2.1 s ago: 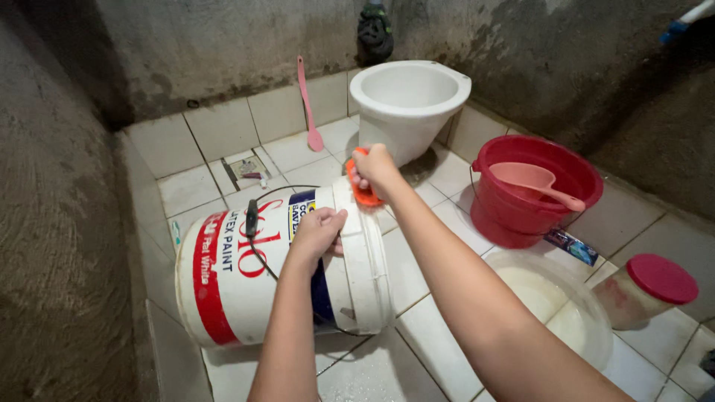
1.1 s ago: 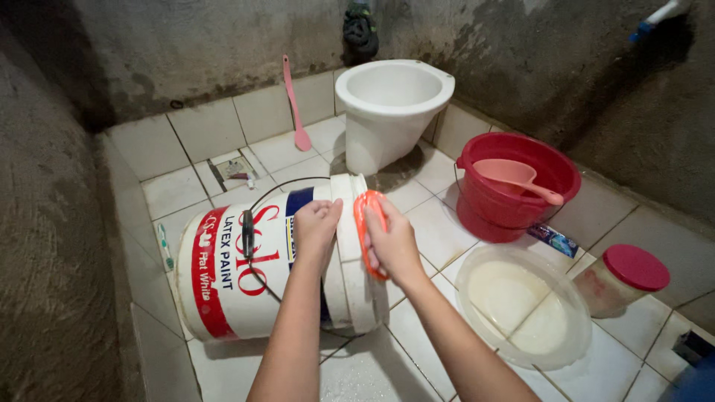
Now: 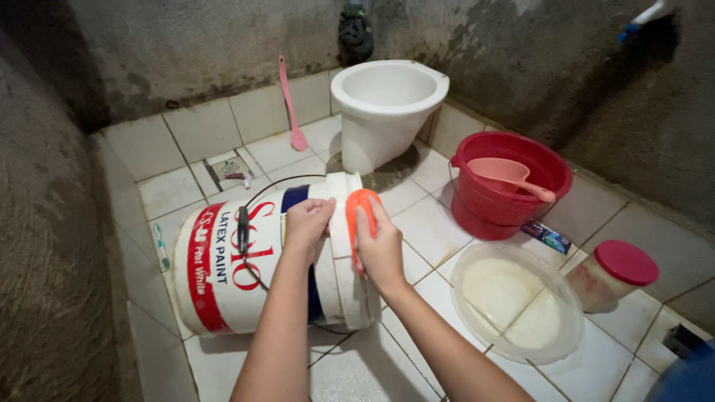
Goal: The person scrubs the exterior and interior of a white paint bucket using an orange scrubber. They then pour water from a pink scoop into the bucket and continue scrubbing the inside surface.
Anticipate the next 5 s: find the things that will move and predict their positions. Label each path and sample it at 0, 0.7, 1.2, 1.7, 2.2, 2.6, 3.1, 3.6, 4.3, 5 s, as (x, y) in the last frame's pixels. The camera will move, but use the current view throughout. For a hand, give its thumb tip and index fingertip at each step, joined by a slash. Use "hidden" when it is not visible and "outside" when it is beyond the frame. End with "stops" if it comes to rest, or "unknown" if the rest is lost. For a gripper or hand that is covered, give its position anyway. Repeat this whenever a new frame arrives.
white paint bucket: (274, 257) (253, 235) (247, 235) (251, 233) (251, 234) (252, 237) (250, 234) (247, 241) (262, 230) (262, 235)
orange scrub brush: (361, 227) (326, 172) (346, 220) (320, 167) (355, 237) (337, 192) (335, 207) (303, 184) (319, 164) (334, 181)
left hand: (333, 201)/(333, 206) (317, 211)/(320, 222) (315, 209)/(321, 227) (312, 205)/(321, 225) (314, 205)/(321, 228) (312, 205)/(320, 228) (311, 205)/(323, 219) (288, 211)/(321, 221) (302, 216)/(333, 239) (306, 220)/(335, 244)
right hand: (358, 211)/(358, 196) (322, 149)/(325, 144) (346, 213)/(347, 204) (315, 146)/(318, 143) (357, 229)/(360, 220) (337, 181)/(340, 173) (338, 186)/(330, 188) (298, 163)/(301, 162) (315, 138)/(319, 137) (332, 161)/(333, 157)

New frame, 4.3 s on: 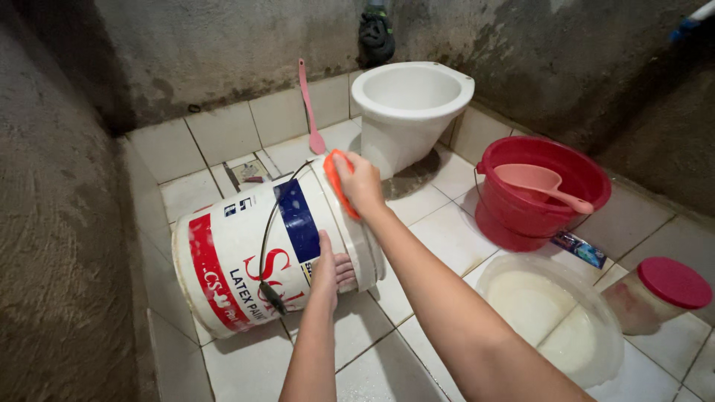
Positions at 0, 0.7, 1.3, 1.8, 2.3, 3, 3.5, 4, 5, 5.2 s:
white paint bucket: (279, 247) (280, 252) (278, 256) (270, 249) (273, 255) (300, 243) (307, 239) (312, 231) (320, 221) (325, 224)
orange scrub brush: (340, 182) (355, 201) (340, 197) (342, 216) (376, 241) (377, 210) (268, 228) (367, 198) (348, 195) (356, 196)
left hand: (321, 234)/(351, 258) (324, 238)/(353, 263) (328, 241)/(360, 264) (324, 234)/(351, 261) (323, 214)/(324, 216) (299, 202)/(293, 196) (249, 251)/(221, 241) (273, 255)/(225, 235) (258, 252)/(240, 231) (261, 253)/(245, 230)
right hand: (337, 156)/(341, 154) (354, 180)/(355, 175) (337, 179)/(342, 181) (339, 209)/(345, 203) (375, 223)/(375, 222) (373, 196)/(376, 186) (263, 230)/(266, 211) (358, 198)/(362, 191) (347, 181)/(353, 179) (354, 180)/(361, 179)

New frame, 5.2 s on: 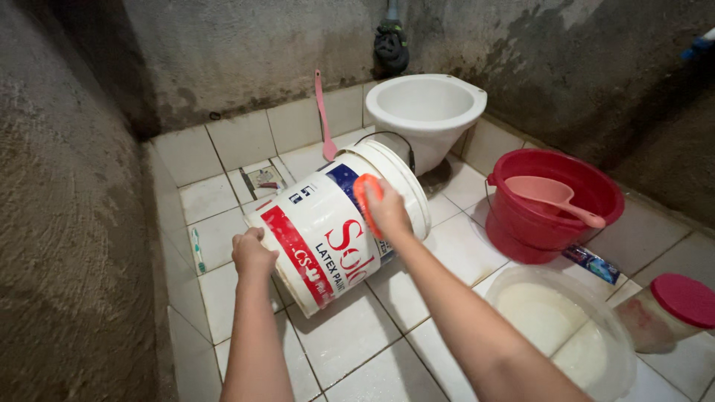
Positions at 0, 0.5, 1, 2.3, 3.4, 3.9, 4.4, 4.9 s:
white paint bucket: (337, 227) (337, 228) (335, 225) (337, 222) (299, 248) (369, 193) (370, 191) (381, 185)
orange scrub brush: (369, 200) (329, 211) (364, 171) (313, 199) (398, 184) (440, 157) (449, 168) (392, 229)
left hand: (276, 254)/(260, 232) (285, 268)/(261, 234) (298, 278)/(261, 223) (303, 278)/(264, 218) (337, 187)/(332, 203) (308, 137)/(308, 161) (321, 158)/(301, 144) (335, 152)/(321, 137)
right hand: (368, 184)/(373, 184) (327, 228)/(338, 200) (356, 188)/(375, 164) (304, 215)/(324, 185) (391, 165)/(381, 173) (431, 148)/(431, 145) (438, 160)/(449, 149) (393, 245)/(394, 232)

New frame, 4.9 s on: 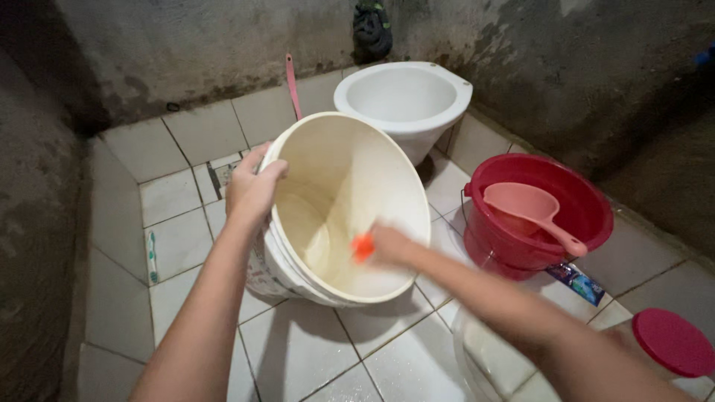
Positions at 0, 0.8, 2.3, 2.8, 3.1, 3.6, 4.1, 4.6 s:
orange scrub brush: (364, 247) (321, 285) (355, 187) (348, 190) (340, 190) (339, 188) (340, 190) (337, 225)
pink water scoop: (527, 208) (527, 208) (527, 208) (519, 208) (522, 215) (541, 162) (448, 120) (365, 114)
left hand: (283, 170)/(272, 148) (280, 188)/(268, 163) (358, 180)/(363, 186) (353, 187)/(349, 179) (341, 189)/(339, 184) (337, 183)/(351, 192) (344, 194)/(340, 190) (335, 227)/(329, 207)
right hand: (364, 266)/(367, 249) (318, 304)/(311, 281) (408, 165)/(404, 155) (540, 229)/(546, 230) (543, 234)/(546, 232) (568, 179)/(560, 185) (490, 163)/(480, 164) (421, 169)/(413, 158)

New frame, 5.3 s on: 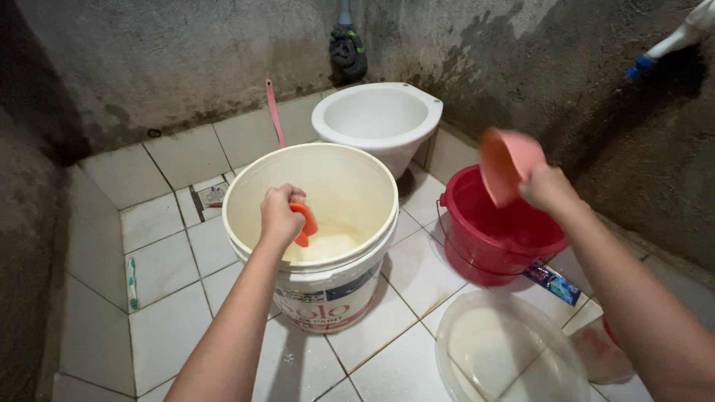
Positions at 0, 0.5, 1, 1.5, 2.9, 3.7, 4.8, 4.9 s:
orange scrub brush: (302, 221) (318, 227) (335, 213) (346, 227) (385, 178) (365, 234) (396, 209) (412, 194)
pink water scoop: (512, 166) (495, 217) (445, 115) (364, 134) (497, 221) stops
left hand: (294, 212)/(300, 197) (303, 216)/(307, 192) (332, 198)/(323, 193) (352, 214)/(346, 202) (342, 210)/(338, 203) (353, 272)/(331, 265) (317, 277)/(294, 271) (319, 275)/(292, 274)
right hand: (524, 188)/(526, 185) (526, 215)/(516, 222) (507, 147)/(496, 156) (431, 171)/(424, 165) (373, 174)/(383, 153) (359, 245)/(365, 206) (349, 228)/(360, 235) (371, 205)/(370, 217)

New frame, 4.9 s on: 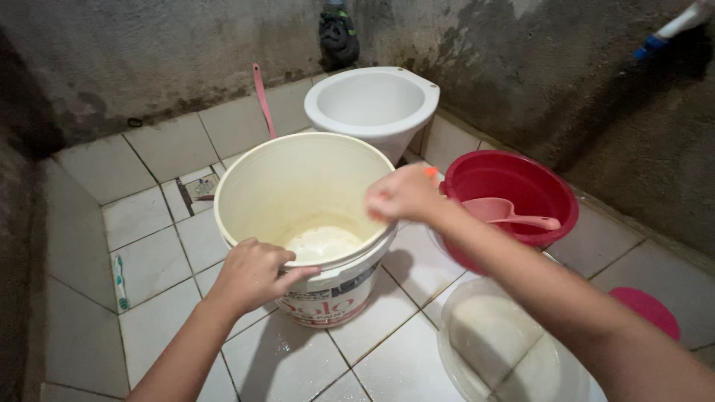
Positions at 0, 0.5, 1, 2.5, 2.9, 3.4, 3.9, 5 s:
orange scrub brush: (411, 186) (406, 196) (402, 205) (391, 212) (400, 197) (418, 179) (424, 184) (407, 210)
left hand: (316, 274)/(288, 273) (318, 271)/(289, 272) (319, 271)/(294, 266) (318, 270)/(292, 269) (318, 271)/(292, 270) (318, 270)/(294, 266) (319, 271)/(297, 265) (351, 250)/(339, 259)
right hand: (369, 200)/(368, 212) (369, 212)/(372, 226) (357, 230)/(360, 237) (345, 236)/(359, 242) (358, 222)/(361, 227) (378, 188)/(381, 200) (380, 184)/(378, 200) (394, 187)/(403, 194)

